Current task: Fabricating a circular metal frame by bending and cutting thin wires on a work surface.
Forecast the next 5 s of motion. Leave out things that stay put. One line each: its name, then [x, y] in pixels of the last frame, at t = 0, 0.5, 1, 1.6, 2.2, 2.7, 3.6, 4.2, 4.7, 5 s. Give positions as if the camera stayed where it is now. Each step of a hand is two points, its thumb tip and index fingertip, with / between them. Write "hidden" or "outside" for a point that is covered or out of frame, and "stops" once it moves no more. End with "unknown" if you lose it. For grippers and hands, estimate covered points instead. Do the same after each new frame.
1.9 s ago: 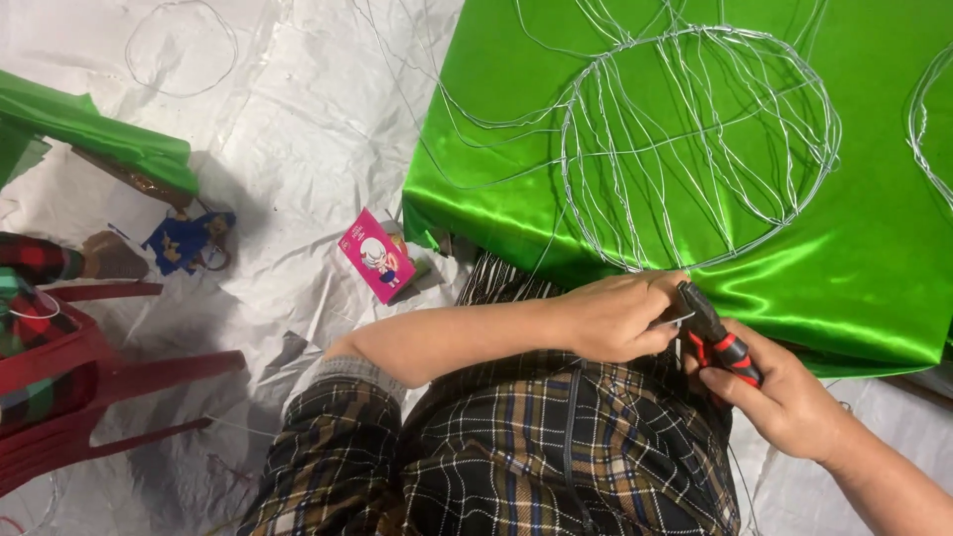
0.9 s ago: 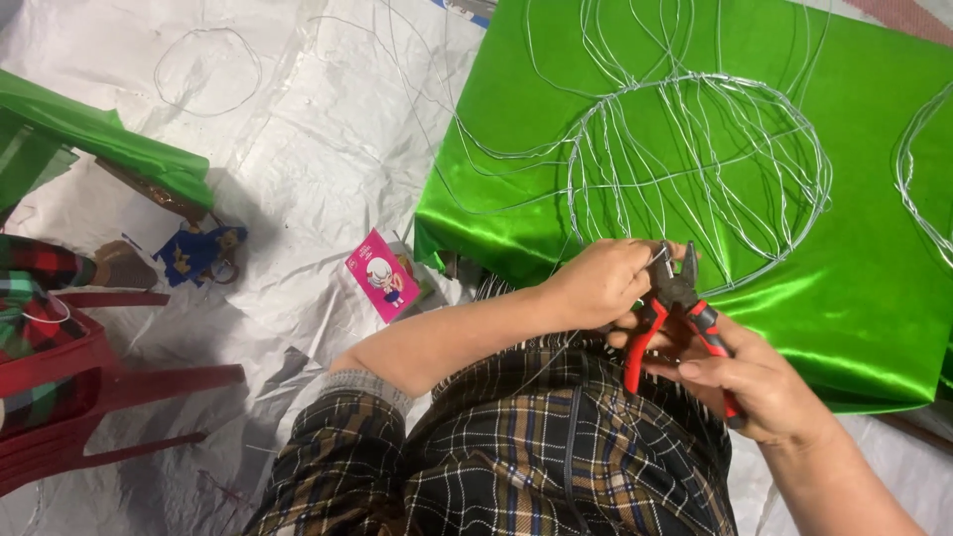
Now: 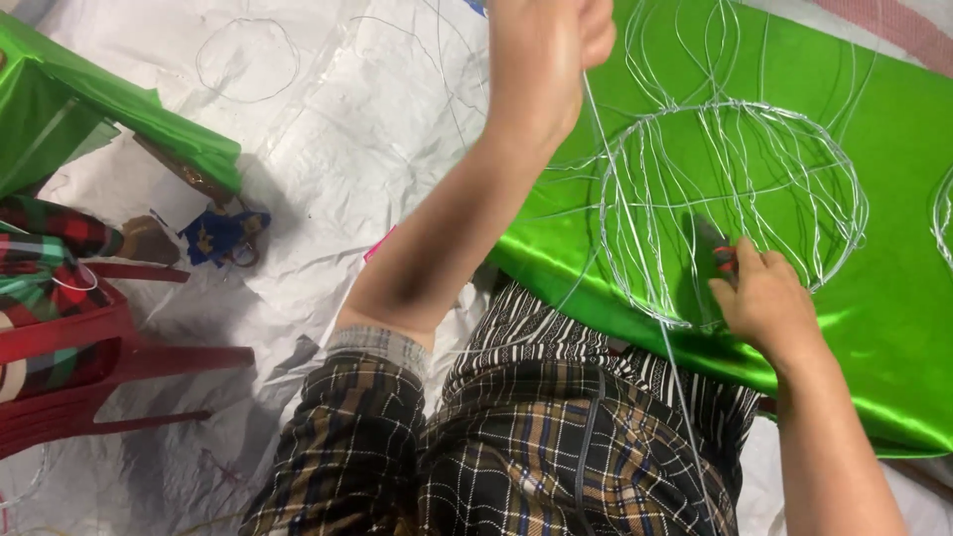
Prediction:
red and black pliers: [721, 256] [736, 259] [736, 259] [736, 259] [736, 259] [736, 259] [745, 274] outside [862, 407] [677, 330]
long thin silver wire strands: [640, 246] [738, 204] [629, 217] [644, 269] [635, 237] [650, 319] [609, 254] [595, 240] [612, 223] [620, 240]
right hand: [718, 276]/[741, 251] [720, 315]/[691, 337] [792, 370]/[768, 368] [703, 363]/[690, 348] [729, 328]/[722, 314] [663, 351]/[646, 348] [802, 301]/[793, 273] [887, 356]/[927, 306] [822, 440]/[884, 346] [687, 375]/[676, 320]

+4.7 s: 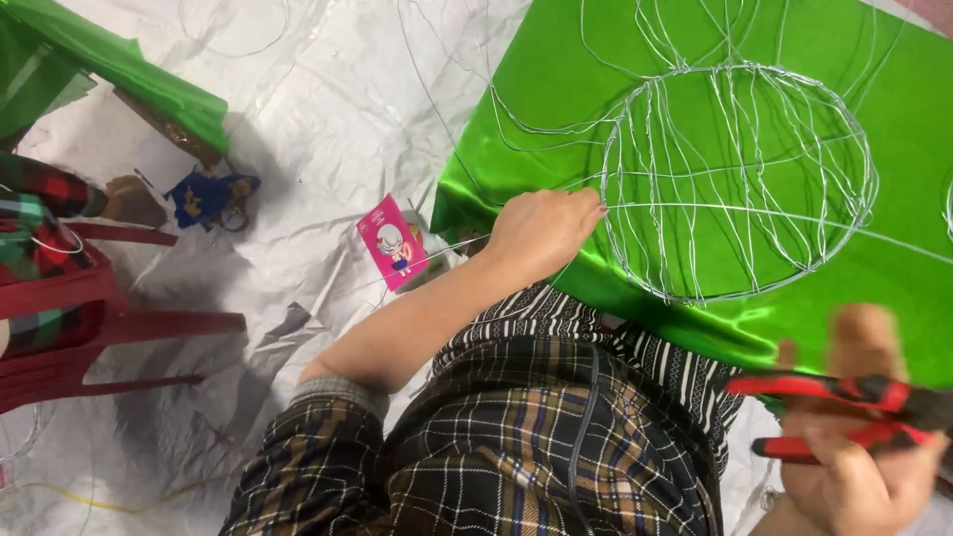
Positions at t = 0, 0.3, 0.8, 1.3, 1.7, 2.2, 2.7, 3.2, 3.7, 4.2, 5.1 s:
red and black pliers: [864, 414] [675, 324] [660, 278] [677, 277] [671, 275] [670, 276] [618, 278] [582, 326] [586, 342] [631, 358] [802, 273]
long thin silver wire strands: [610, 207] [618, 225] [629, 254] [637, 259] [635, 256] [634, 258] [586, 264] [568, 309] [572, 320] [552, 327] [537, 319]
left hand: [598, 206]/[580, 217] [608, 226]/[587, 246] [622, 251]/[604, 270] [625, 256]/[605, 279] [621, 256]/[607, 278] [619, 258]/[606, 276] [565, 269]/[581, 238] [556, 325]/[585, 278] [558, 341]/[581, 290] [538, 336]/[548, 331] [513, 313]/[525, 319]
right hand: [812, 439]/[882, 347] [678, 366]/[670, 310] [649, 330]/[667, 295] [661, 318]/[686, 287] [665, 313]/[683, 284] [649, 307]/[671, 272] [608, 313]/[614, 278] [582, 353]/[582, 322] [587, 369]/[588, 342] [628, 385]/[626, 354] [727, 278]/[765, 245]

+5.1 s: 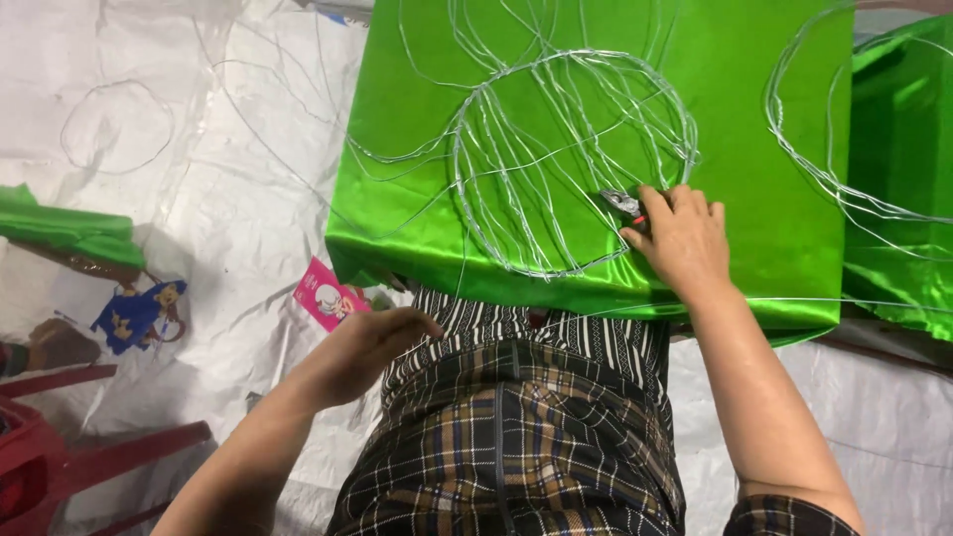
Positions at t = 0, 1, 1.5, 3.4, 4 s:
red and black pliers: [636, 216] [673, 236] stops
long thin silver wire strands: [447, 331] [542, 239] [690, 95] [416, 141] [438, 275]
left hand: [420, 333]/[438, 334] outside outside outside [301, 42]/[360, 65]

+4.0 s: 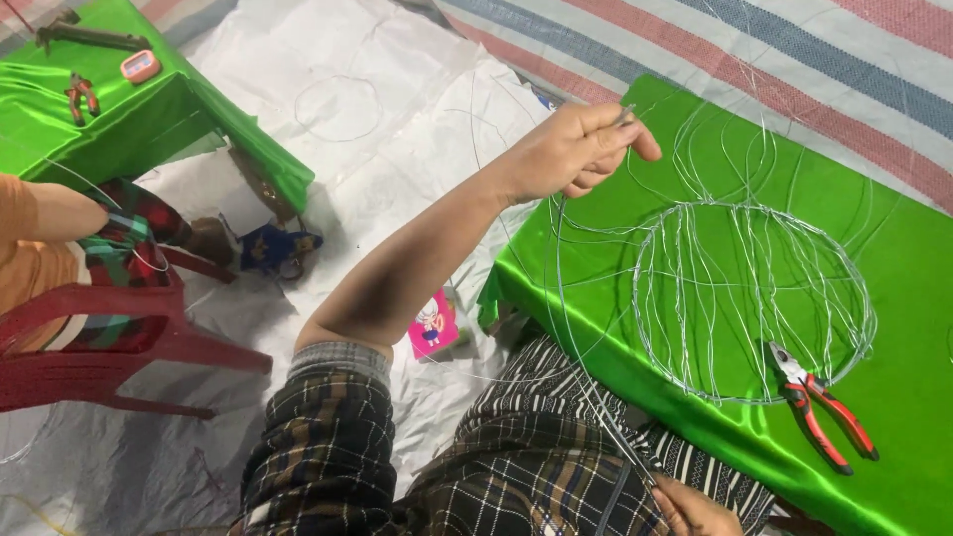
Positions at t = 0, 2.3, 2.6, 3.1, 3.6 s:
long thin silver wire strands: [566, 328] [564, 259] [520, 274] [587, 299] [647, 370]
left hand: [631, 127]/[649, 156] [525, 88]/[512, 100] [530, 81]/[522, 108] [648, 376]/[667, 335] [647, 349]/[639, 347]
right hand: [659, 497]/[657, 483] [644, 375]/[633, 380] [603, 390]/[603, 400] [637, 373]/[632, 384] [698, 423]/[674, 431]

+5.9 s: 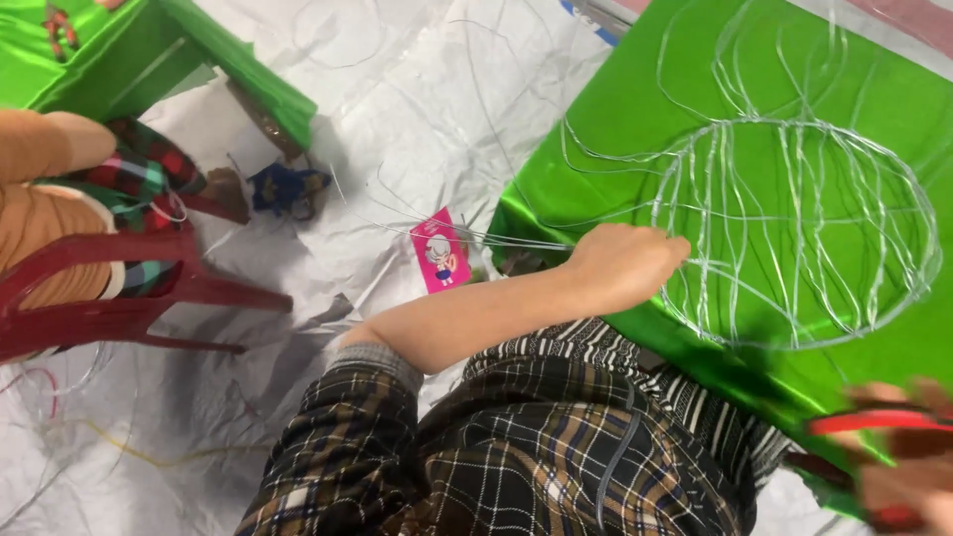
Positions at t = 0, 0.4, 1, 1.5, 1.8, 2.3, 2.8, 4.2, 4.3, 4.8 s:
red and black pliers: [886, 444] [737, 370] [711, 352] [716, 348] [715, 342] [716, 344] [719, 344] [516, 284] stops
long thin silver wire strands: [625, 253] [651, 265] [656, 277] [653, 284] [648, 290] [645, 297] [640, 297] [462, 281] stops
left hand: [650, 259]/[651, 269] [674, 272]/[672, 273] [686, 274]/[684, 284] [687, 280]/[686, 293] [685, 291]/[682, 299] [683, 294]/[679, 302] [674, 294]/[675, 301] [469, 277]/[465, 287] stops
right hand: [882, 460]/[892, 384] [707, 428]/[697, 359] [678, 402]/[698, 364] [678, 389]/[702, 355] [675, 374]/[699, 351] [675, 362]/[691, 350] [680, 361]/[692, 346] [511, 314]/[511, 300] [511, 313]/[510, 300] [507, 318]/[504, 294]

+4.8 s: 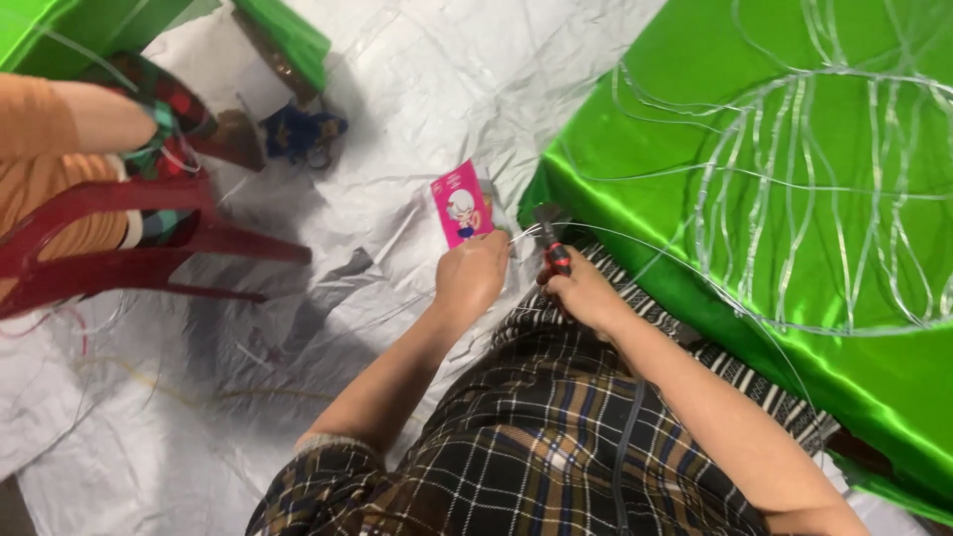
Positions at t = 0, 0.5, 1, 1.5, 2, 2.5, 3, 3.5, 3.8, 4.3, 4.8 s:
red and black pliers: [555, 253] [555, 256] [548, 250] [560, 252] [566, 263] [591, 301] [852, 264] [778, 264] stops
long thin silver wire strands: [494, 250] [492, 252] [488, 252] [494, 244] [500, 246] [505, 228] [541, 220] [553, 207] [577, 203] [630, 218] [622, 224]
left hand: [504, 248]/[501, 256] [504, 247]/[501, 254] [498, 247]/[494, 258] [510, 240]/[507, 248] [514, 234]/[514, 245] [524, 217]/[519, 228] [577, 203]/[571, 202] [601, 201]/[598, 202] [626, 190]/[637, 183] [695, 190]/[694, 185] [663, 229]/[679, 224]
right hand: [545, 289]/[541, 264] [545, 281]/[542, 267] [541, 278]/[541, 261] [548, 280]/[545, 243] [556, 287]/[559, 248] [589, 349]/[595, 286] [856, 316]/[898, 245] [807, 286]/[786, 256] [763, 301]/[753, 271] [723, 285]/[711, 258] [860, 333]/[862, 305]

